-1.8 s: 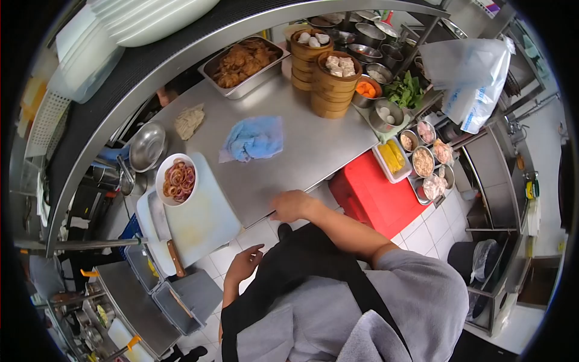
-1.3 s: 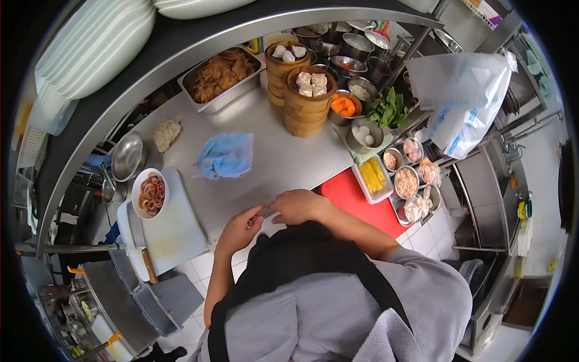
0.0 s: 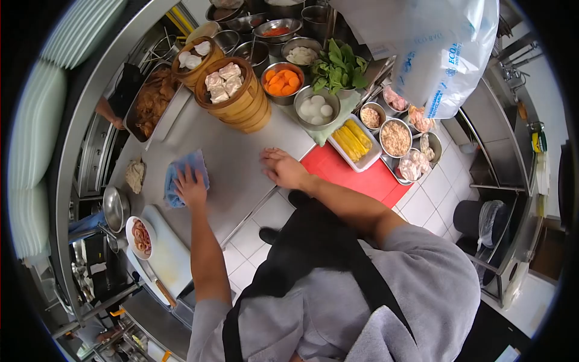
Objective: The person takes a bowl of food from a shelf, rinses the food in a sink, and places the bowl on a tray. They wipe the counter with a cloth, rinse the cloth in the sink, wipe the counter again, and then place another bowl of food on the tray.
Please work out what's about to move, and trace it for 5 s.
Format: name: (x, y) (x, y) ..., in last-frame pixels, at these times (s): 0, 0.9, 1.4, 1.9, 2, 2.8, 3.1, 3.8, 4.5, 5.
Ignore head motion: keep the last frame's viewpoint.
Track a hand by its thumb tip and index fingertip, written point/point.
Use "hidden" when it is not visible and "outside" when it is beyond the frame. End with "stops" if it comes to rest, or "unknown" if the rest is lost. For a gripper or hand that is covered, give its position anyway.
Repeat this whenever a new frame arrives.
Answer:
blue cloth: (185, 178) (187, 196) (197, 196) (197, 196) (197, 196) (197, 196) (197, 196) (197, 196) hidden hidden
left hand: (198, 169)/(185, 162) (220, 184)/(212, 175) (375, 218)/(382, 213) (355, 247)/(353, 242) (397, 246)/(396, 242) (488, 180)/(487, 177) (510, 167)/(508, 163) (480, 126)/(475, 121) (479, 63)/(474, 56) (451, 47)/(443, 38)
right hand: (266, 168)/(264, 158) (331, 93)/(325, 89) (385, 220)/(387, 218) (447, 232)/(443, 240) (471, 217)/(465, 226) (500, 143)/(497, 144) (487, 129)/(485, 127) (480, 113)/(477, 112) (467, 101)/(466, 101) outside

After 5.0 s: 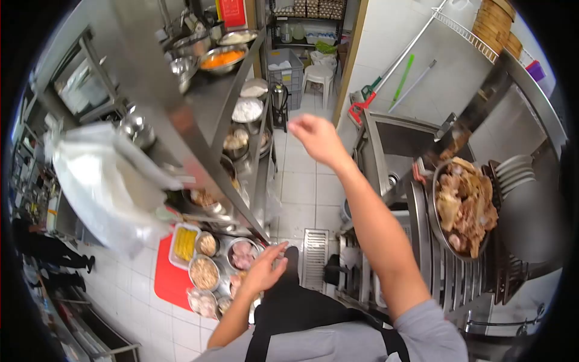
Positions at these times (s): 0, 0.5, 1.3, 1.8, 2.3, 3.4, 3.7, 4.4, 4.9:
shallow steel bowl: (237, 38) (237, 38) (238, 39) (253, 18) (347, 53) (420, 154) (392, 168) (382, 168) (382, 168)
left hand: (284, 258)/(286, 241) (288, 189)/(288, 170) (284, 122)/(278, 114) (284, 106)/(282, 98) (325, 41)/(338, 48) (425, 148)/(427, 150) (398, 159)/(396, 164) (403, 159)/(400, 162) (384, 162)/(381, 163)
right hand: (291, 123)/(293, 122) (258, 25)/(260, 21) (249, 32)/(247, 33) (267, 14)/(267, 14) (362, 47)/(358, 47) (419, 148)/(421, 157) (398, 152)/(403, 160) (198, 132)/(194, 135) (176, 171)/(173, 171)

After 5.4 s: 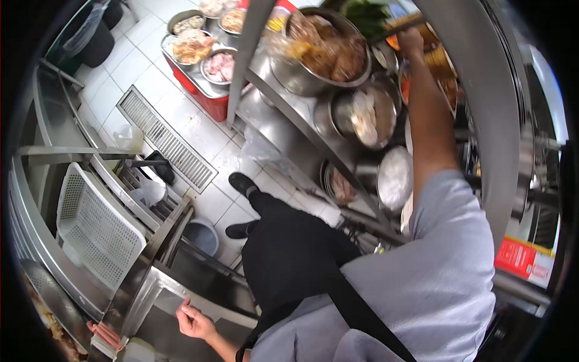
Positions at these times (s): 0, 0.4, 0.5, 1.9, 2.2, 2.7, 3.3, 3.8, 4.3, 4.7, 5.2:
deep steel cup of white slices: hidden hidden hidden (415, 134) (216, 323) (208, 351) (193, 337) (189, 329) (181, 322) (184, 329) (188, 326)
left hand: (182, 304)/(188, 299) (203, 248)/(207, 248) (203, 244)/(207, 244) (218, 323)/(217, 318) outside/(184, 338) (212, 359)/(207, 351) (202, 348)/(196, 337) (197, 344)/(193, 330) (189, 340)/(187, 324) (190, 345)/(189, 331) (194, 340)/(191, 328)
right hand: (395, 26)/(399, 24) (378, 12)/(381, 9) (375, 13)/(378, 9) (430, 149)/(434, 142) (261, 322)/(248, 339) (209, 355)/(206, 353) outside outside outside outside outside

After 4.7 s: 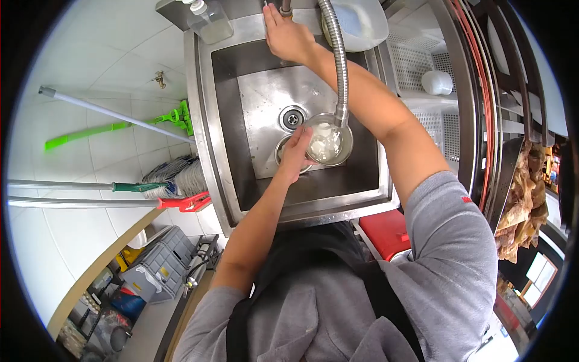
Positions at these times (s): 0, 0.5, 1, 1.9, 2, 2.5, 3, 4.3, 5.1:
shallow steel bowl: (289, 154) (289, 154) (289, 154) (289, 154) (289, 154) (289, 154) (289, 154) (307, 153) (305, 141)
deep steel cup of white slices: (327, 140) (318, 140) (310, 133) (285, 108) (292, 119) (298, 141) (277, 125) (313, 136) (313, 136)
left hand: (308, 125)/(305, 122) (304, 132)/(303, 126) (327, 126)/(309, 118) (317, 118)/(296, 96) (317, 119)/(302, 102) (312, 142)/(300, 125) (287, 128)/(276, 112) (292, 136)/(290, 132) (303, 127)/(300, 122)
right hand: (274, 33)/(274, 10) (281, 28)/(281, 14) (313, 131)/(318, 127) (303, 104)/(286, 99) (303, 104)/(289, 103) (295, 147)/(297, 144) (312, 141)/(314, 134) (326, 152)/(323, 144) (295, 141)/(316, 126)

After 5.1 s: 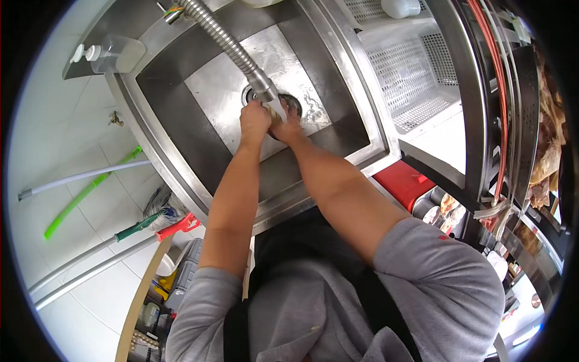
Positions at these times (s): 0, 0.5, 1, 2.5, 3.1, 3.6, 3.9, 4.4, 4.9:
shallow steel bowl: (271, 118) (276, 113) (273, 102) (237, 112) stops
deep steel cup of white slices: (289, 108) (289, 108) (289, 108) (282, 112) (286, 117) (283, 113) (285, 103) (276, 99) (286, 110)
left hand: (264, 104)/(260, 99) (273, 103)/(265, 98) (268, 99)/(268, 89) (241, 134)/(243, 136) (278, 124)/(272, 122) (267, 125)/(265, 131) (266, 113)/(263, 113) (258, 112)/(258, 112) (263, 125)/(262, 124)
right hand: (262, 121)/(280, 95) (282, 111)/(298, 104) (276, 118)/(272, 106) (291, 110)/(282, 105) (300, 91)/(299, 86) (288, 114)/(282, 102) (289, 111)/(279, 90) (275, 119)/(264, 107) (321, 99)/(316, 89)

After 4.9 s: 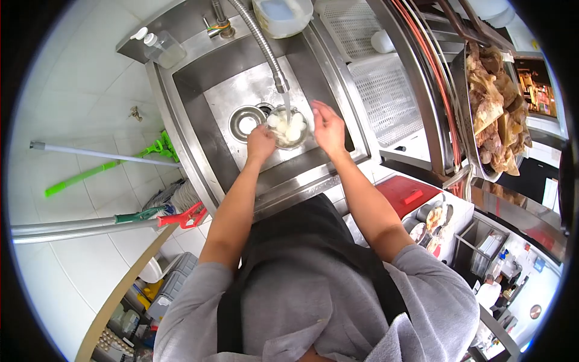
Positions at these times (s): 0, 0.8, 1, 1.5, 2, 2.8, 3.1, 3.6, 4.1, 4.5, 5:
deep steel cup of white slices: (287, 128) (259, 132) (240, 121) (213, 93) (260, 114) (284, 129) (276, 132) (285, 136) (285, 131) (292, 130) (297, 138)
left hand: (270, 131)/(269, 131) (264, 124)/(256, 124) (259, 113)/(251, 114) (239, 94)/(236, 78) (237, 114)/(236, 119) (269, 134)/(267, 136) (259, 134)/(258, 138) (270, 135)/(269, 140) (270, 135)/(270, 140) (276, 132)/(276, 138) (274, 138)/(271, 143)
right hand: (317, 108)/(313, 101) (255, 133)/(260, 115) (237, 125)/(241, 110) (202, 101)/(208, 85) (248, 121)/(250, 104) (317, 109)/(316, 110) (323, 115)/(322, 113) (338, 135)/(338, 130) (380, 200)/(382, 197) (382, 206)/(383, 201) (404, 219)/(406, 214)

